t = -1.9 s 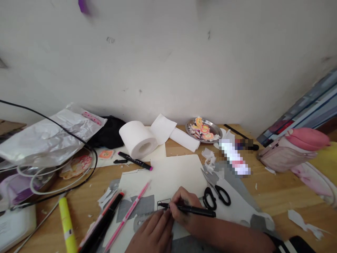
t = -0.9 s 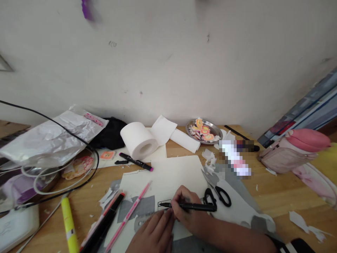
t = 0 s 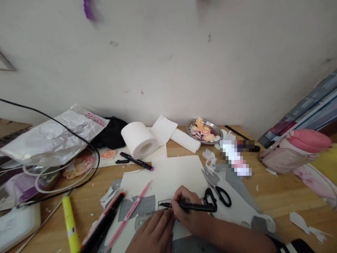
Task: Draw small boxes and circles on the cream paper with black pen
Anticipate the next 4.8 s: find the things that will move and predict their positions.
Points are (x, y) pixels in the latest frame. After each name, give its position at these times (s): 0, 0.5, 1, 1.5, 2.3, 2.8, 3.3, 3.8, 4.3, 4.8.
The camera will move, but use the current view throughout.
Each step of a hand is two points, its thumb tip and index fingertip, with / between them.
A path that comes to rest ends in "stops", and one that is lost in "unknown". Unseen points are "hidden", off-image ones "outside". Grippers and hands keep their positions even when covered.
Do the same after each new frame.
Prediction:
black pen: (187, 206) (187, 207) (188, 206) (188, 207) (188, 207) (187, 207) (187, 207) (193, 207) (194, 209) (194, 209)

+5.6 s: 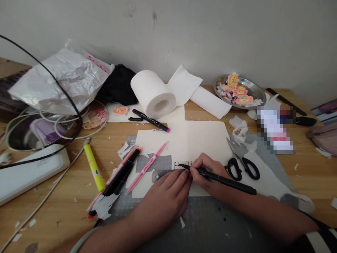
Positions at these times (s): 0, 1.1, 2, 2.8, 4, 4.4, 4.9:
black pen: (217, 179) (220, 177) (222, 179) (219, 179) (219, 177) (221, 177) (225, 176)
right hand: (190, 171)/(196, 173) (194, 167)/(199, 171) (193, 169)/(200, 173) (190, 171)/(197, 174) (192, 167)/(199, 172) (193, 167)/(200, 171) (195, 164)/(203, 169)

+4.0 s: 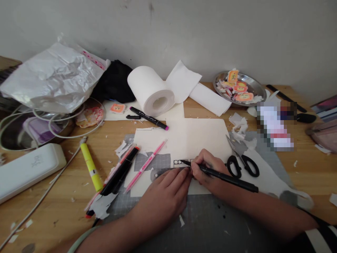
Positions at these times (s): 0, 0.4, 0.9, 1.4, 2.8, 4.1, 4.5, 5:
black pen: (219, 175) (221, 176) (225, 174) (224, 173) (226, 171) (219, 172) (227, 175) (229, 178)
metal ruler: (176, 170) (176, 170) (177, 170) hidden (177, 170) (178, 171) (184, 171) (185, 171)
right hand: (191, 165)/(198, 170) (192, 165)/(199, 169) (195, 162)/(202, 168) (194, 162)/(202, 168) (196, 162)/(204, 167) (195, 164)/(200, 168) (199, 163)/(202, 165) (200, 164)/(206, 170)

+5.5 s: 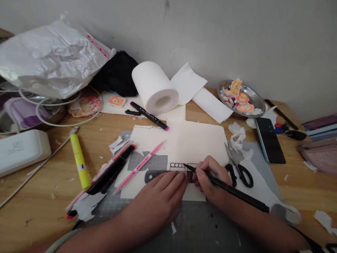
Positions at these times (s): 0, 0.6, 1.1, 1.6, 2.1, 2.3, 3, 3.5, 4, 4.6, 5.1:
black pen: (225, 186) (228, 186) (227, 186) (219, 194) (227, 178) (232, 169) (256, 181) (253, 178) (251, 177) (250, 177) (247, 175)
metal ruler: (181, 175) (181, 175) (181, 175) (181, 180) (183, 179) (187, 178) (204, 177) (206, 175) stops
left hand: (179, 196)/(188, 181) (178, 195)/(188, 181) (178, 195)/(188, 181) (182, 203)/(187, 189) (180, 204)/(189, 188) (177, 203)/(190, 187) (183, 203)/(205, 184) (194, 203)/(210, 183) (195, 202)/(212, 180) (190, 202)/(211, 181) (190, 202)/(211, 181)
right hand: (195, 168)/(202, 175) (198, 171)/(204, 179) (196, 168)/(203, 175) (187, 177)/(194, 182) (197, 161)/(203, 169) (205, 154)/(211, 162) (222, 166)/(229, 173) (221, 163)/(227, 170) (220, 165)/(226, 171) (218, 166)/(225, 172) (217, 167)/(225, 172)

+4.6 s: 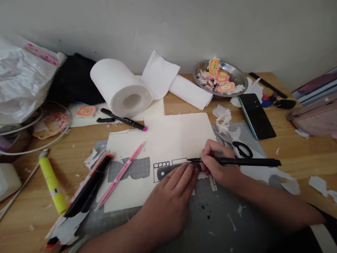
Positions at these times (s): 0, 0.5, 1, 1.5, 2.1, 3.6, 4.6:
black pen: (234, 162) (231, 160) (231, 158) (220, 174) (217, 174) (218, 173) (220, 172)
metal ruler: (192, 167) (192, 167) (191, 167) (186, 172) stops
left hand: (179, 199)/(198, 173) (179, 199)/(198, 173) (181, 197)/(198, 172) (191, 202)/(195, 180) stops
right hand: (202, 156)/(209, 161) (201, 158)/(209, 162) (201, 156)/(208, 160) (190, 167)/(196, 170) (187, 166)/(195, 169) (188, 164)/(196, 168) (190, 162)/(197, 169)

